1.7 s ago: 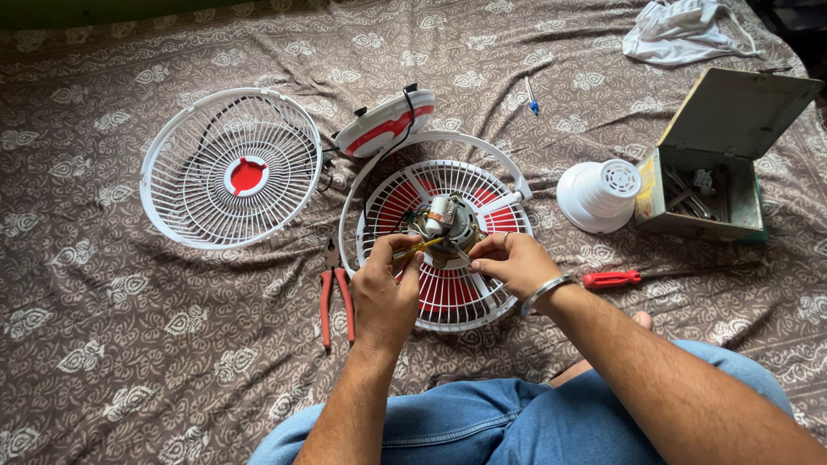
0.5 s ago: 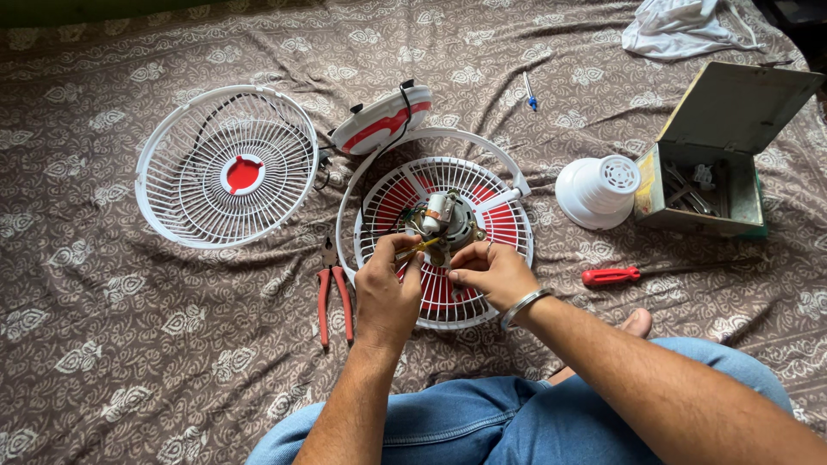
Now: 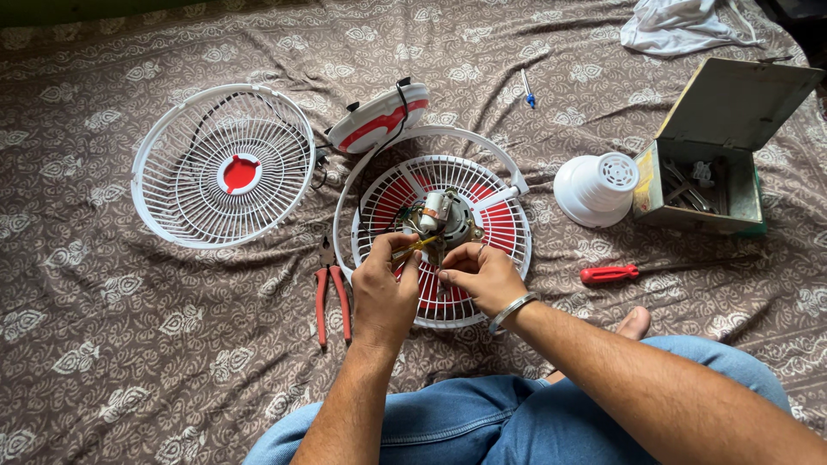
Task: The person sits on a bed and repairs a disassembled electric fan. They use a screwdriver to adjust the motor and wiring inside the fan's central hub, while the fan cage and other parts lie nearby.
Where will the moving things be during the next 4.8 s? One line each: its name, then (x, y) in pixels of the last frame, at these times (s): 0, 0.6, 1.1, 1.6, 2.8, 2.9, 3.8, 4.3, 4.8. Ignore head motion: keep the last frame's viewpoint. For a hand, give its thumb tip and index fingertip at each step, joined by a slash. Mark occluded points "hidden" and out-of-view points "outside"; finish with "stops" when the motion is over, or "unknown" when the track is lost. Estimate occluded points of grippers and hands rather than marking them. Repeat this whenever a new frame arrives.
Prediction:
thin white tie wire: (438, 262) (435, 263) (434, 262) (458, 235) (450, 256) (452, 252) (459, 254) (447, 258) (442, 257)
right hand: (444, 274)/(444, 266) (438, 274)/(441, 268) (440, 273)/(441, 267) (474, 239)/(470, 235) (453, 269)/(454, 266) (458, 261)/(459, 259) (469, 269)/(472, 261) (451, 274)/(454, 268) (443, 272)/(447, 269)

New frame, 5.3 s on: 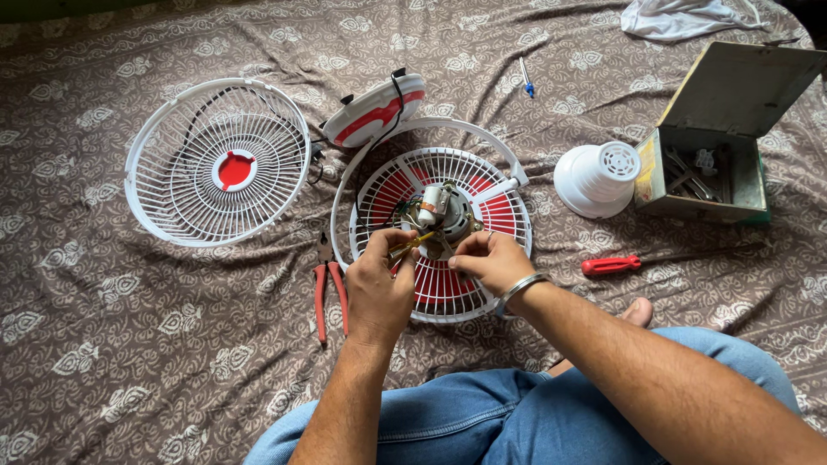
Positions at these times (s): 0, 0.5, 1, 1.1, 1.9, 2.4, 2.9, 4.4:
thin white tie wire: (447, 248) (455, 230) (459, 230) (464, 235) (449, 255) (445, 253) (463, 224) (442, 249)
right hand: (453, 261)/(455, 258) (471, 230)/(472, 223) (478, 228)/(478, 221) (482, 230)/(485, 223) (454, 270)/(451, 251) (453, 266)/(447, 249) (485, 223)/(475, 216) (446, 257)/(445, 255)

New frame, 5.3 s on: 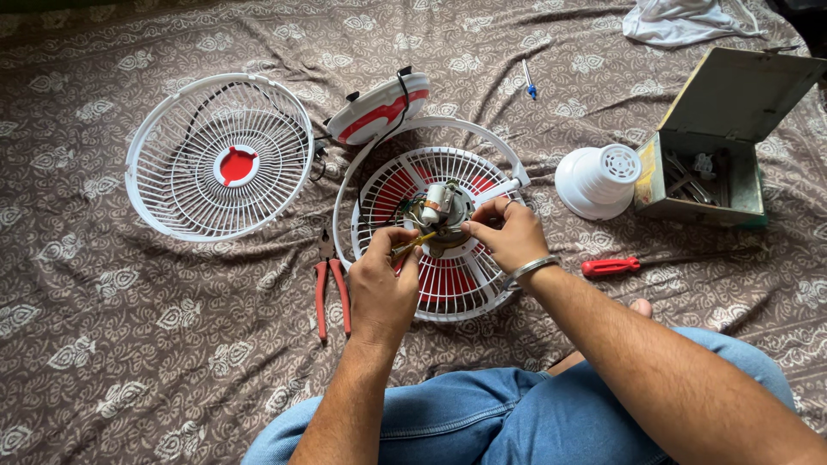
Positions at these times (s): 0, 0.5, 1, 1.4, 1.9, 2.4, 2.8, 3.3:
thin white tie wire: (451, 230) (457, 228) (463, 251) (450, 252) (445, 251) (453, 241) (460, 226) (474, 223)
right hand: (466, 226)/(474, 223) (475, 222)/(477, 218) (476, 263)/(474, 257) (454, 267)/(450, 271) (448, 267)/(445, 269) (465, 251)/(460, 256) (480, 220)/(482, 218) (494, 228)/(485, 227)

